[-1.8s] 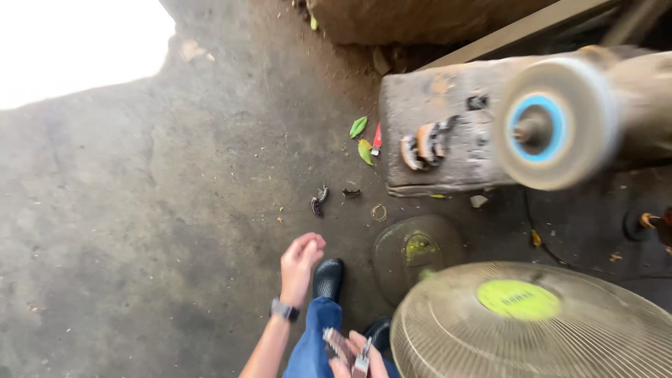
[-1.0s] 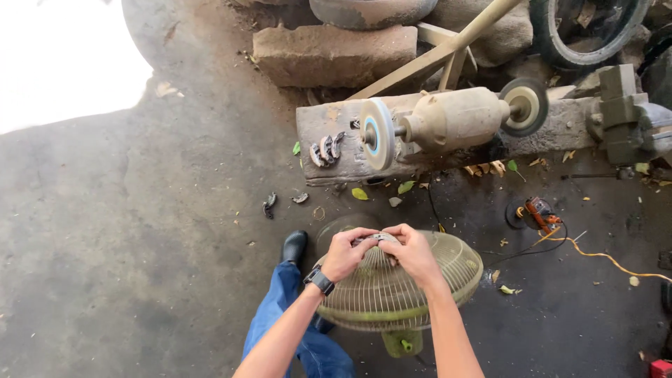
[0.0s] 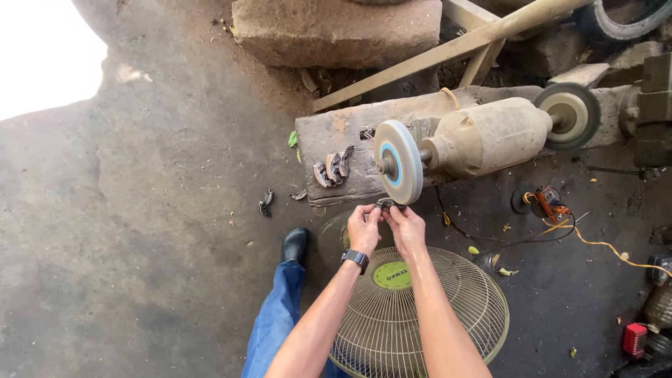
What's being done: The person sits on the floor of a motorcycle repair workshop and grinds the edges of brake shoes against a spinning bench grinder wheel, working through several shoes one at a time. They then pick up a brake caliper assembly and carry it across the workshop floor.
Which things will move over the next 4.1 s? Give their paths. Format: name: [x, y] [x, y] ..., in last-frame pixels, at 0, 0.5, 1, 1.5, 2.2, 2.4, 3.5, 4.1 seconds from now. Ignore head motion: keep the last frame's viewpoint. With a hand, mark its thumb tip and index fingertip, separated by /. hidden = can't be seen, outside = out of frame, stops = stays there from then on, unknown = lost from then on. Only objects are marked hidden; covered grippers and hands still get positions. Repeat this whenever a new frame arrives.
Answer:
curved metal brake shoe: [390, 204] [412, 202] [401, 199] [392, 223] [391, 200] [393, 198] [408, 202] [395, 197]
curved metal brake shoe: hidden hidden hidden [382, 251] [390, 225] [392, 224] [402, 226] hidden
left hand: [377, 209]/[376, 209] [395, 203]/[395, 203] [390, 210]/[389, 211] [391, 226]/[394, 216] [390, 201]/[394, 199] [391, 198]/[396, 198] [407, 201]/[411, 201] [397, 198]/[400, 195]
right hand: [394, 206]/[390, 203] [413, 204]/[411, 199] [405, 201]/[398, 198] [398, 234]/[404, 211] [408, 207]/[407, 202] [411, 204]/[409, 199] [424, 208]/[425, 204] [416, 202]/[414, 199]

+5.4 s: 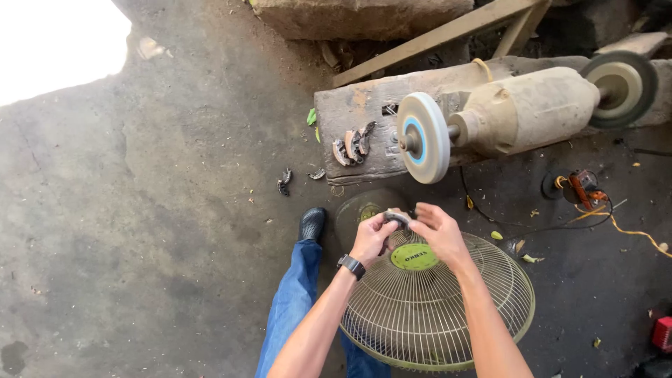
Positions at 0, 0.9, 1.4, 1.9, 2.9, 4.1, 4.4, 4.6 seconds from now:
curved metal brake shoe: [397, 217] [439, 225] [447, 210] [452, 205] [452, 207] [452, 197] [437, 231] [423, 232]
curved metal brake shoe: [384, 246] [405, 207] [411, 194] [418, 188] [419, 186] [418, 185] [395, 209] [403, 219]
left hand: [395, 224]/[400, 214] [404, 215]/[396, 195] [407, 198]/[407, 192] [414, 190]/[417, 184] [415, 189]/[419, 182] [417, 189]/[419, 183] [396, 211]/[393, 193] [401, 226]/[396, 200]
right hand: [412, 224]/[419, 205] [422, 216]/[418, 217] [430, 201]/[427, 197] [436, 192]/[435, 188] [436, 194]/[436, 189] [435, 187]/[433, 184] [424, 218]/[424, 212] [408, 224]/[407, 214]

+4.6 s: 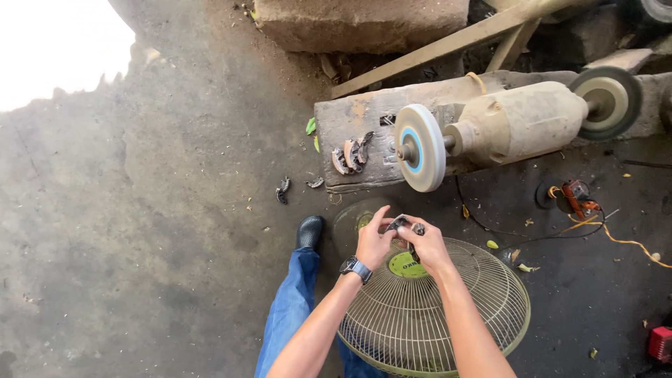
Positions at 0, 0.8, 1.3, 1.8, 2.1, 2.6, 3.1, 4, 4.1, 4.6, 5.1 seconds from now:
curved metal brake shoe: [416, 237] [420, 213] [428, 209] [438, 212] [433, 211] [435, 209] [429, 212] [284, 298] [289, 285] [309, 220] [297, 172]
curved metal brake shoe: [396, 224] [409, 196] [418, 193] [429, 196] [421, 198] [417, 197] [411, 199] [280, 292] [294, 272] [309, 217] [286, 159]
curved metal brake shoe: [285, 185] [285, 185] [285, 185] [285, 185] [285, 185] [285, 185] [285, 185] [285, 185] [285, 185] [285, 185] [268, 210]
curved metal brake shoe: [280, 196] [280, 196] [280, 196] [280, 196] [280, 196] [280, 196] [280, 196] [280, 196] [280, 196] [276, 211] [272, 226]
left hand: [393, 231]/[388, 205] [392, 200]/[391, 198] [401, 193]/[402, 193] [410, 194]/[411, 193] [406, 198]/[406, 197] [410, 203]/[409, 200] [405, 210]/[403, 208] [271, 300]/[275, 297] [272, 284]/[273, 282] [282, 211]/[267, 200] [271, 211]/[265, 212]
right hand: [401, 229]/[400, 219] [408, 202]/[408, 198] [417, 198]/[418, 194] [427, 199]/[430, 197] [423, 199]/[423, 197] [425, 198]/[423, 198] [418, 202]/[415, 200] [277, 293]/[284, 280] [289, 272]/[295, 264] [307, 220]/[314, 211] [309, 190]/[321, 186]

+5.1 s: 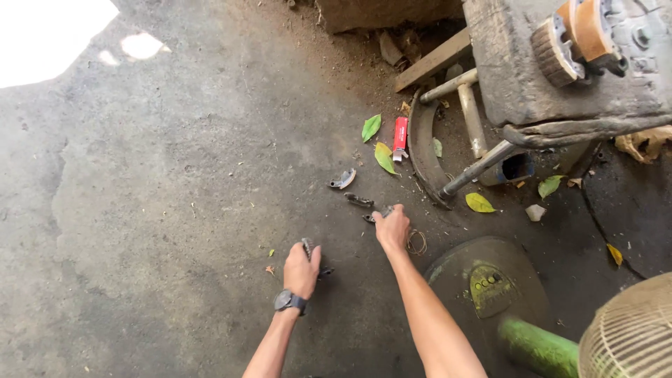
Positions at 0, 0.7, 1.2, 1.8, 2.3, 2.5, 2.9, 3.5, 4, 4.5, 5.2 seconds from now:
curved metal brake shoe: [380, 214] outside hidden hidden outside outside outside outside outside outside outside
curved metal brake shoe: [308, 250] outside hidden outside outside outside outside outside outside outside outside
curved metal brake shoe: [321, 272] outside hidden hidden hidden hidden hidden hidden hidden hidden outside
left hand: [317, 247]/[306, 249] outside unknown
right hand: [376, 215]/[394, 209] outside unknown

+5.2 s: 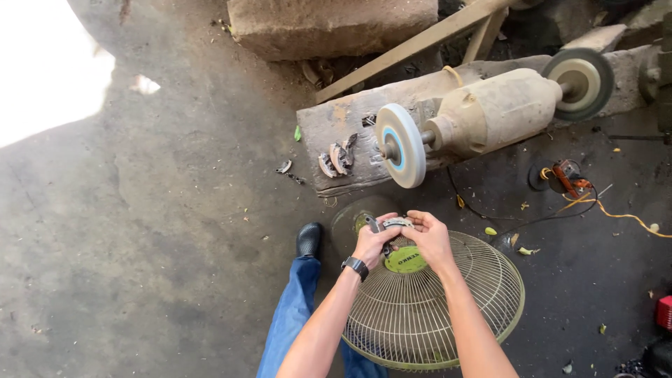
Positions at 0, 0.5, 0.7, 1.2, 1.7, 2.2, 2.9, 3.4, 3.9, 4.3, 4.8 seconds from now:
curved metal brake shoe: [398, 222] [398, 212] [399, 209] [399, 201] [410, 200] [415, 200] [401, 197] [406, 199] [403, 247] [427, 248] [451, 278]
curved metal brake shoe: [372, 224] [371, 217] [372, 216] [375, 208] [382, 205] [386, 202] [378, 207] [384, 213] [384, 242] [360, 239] [356, 243]
curved metal brake shoe: [385, 249] [390, 238] [392, 237] hidden hidden hidden hidden hidden hidden [385, 251] [387, 241]
left hand: [397, 227]/[396, 215] [394, 213]/[389, 204] [396, 213]/[392, 202] [397, 202]/[395, 196] [406, 200]/[404, 194] [412, 199]/[410, 195] [402, 199]/[393, 193] [407, 202]/[403, 197] [404, 256]/[402, 242] [384, 245]/[384, 225] [381, 242]/[383, 231]
right hand: [402, 231]/[408, 213] [411, 221]/[409, 214] [415, 218]/[411, 213] [417, 208]/[412, 205] [425, 206]/[422, 202] [431, 206]/[428, 203] [422, 200]/[417, 198] [428, 197]/[430, 195] [399, 252]/[392, 237] [411, 257]/[427, 247] [456, 263]/[445, 266]

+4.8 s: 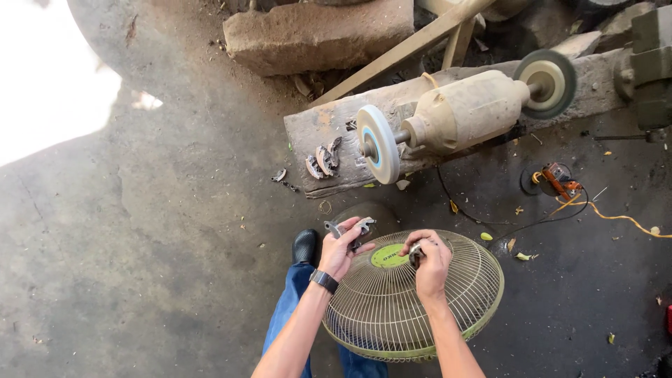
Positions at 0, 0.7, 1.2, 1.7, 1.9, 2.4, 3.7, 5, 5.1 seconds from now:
curved metal brake shoe: [417, 253] [398, 236] [389, 205] [396, 200] [399, 201] [401, 201] [397, 220] [414, 205] [414, 205]
curved metal brake shoe: [334, 230] [346, 217] [346, 201] [352, 197] [355, 195] [355, 193] [359, 212] [360, 204] [361, 203]
curved metal brake shoe: [362, 228] [386, 216] [378, 191] [385, 188] [391, 188] [391, 187] [382, 212] [385, 194] [387, 193]
left hand: [356, 228]/[360, 219] [367, 219]/[367, 215] [366, 195]/[366, 194] [372, 190]/[374, 190] [375, 189]/[376, 189] [376, 188]/[377, 187] [382, 216]/[382, 205] [381, 194]/[382, 192] [383, 195]/[384, 192]
right hand: [420, 238]/[411, 242] [385, 224]/[383, 219] [381, 193]/[378, 190] [386, 190]/[385, 186] [390, 191]/[389, 186] [392, 190]/[391, 185] [386, 227]/[386, 208] [400, 195]/[400, 192] [401, 195]/[401, 192]

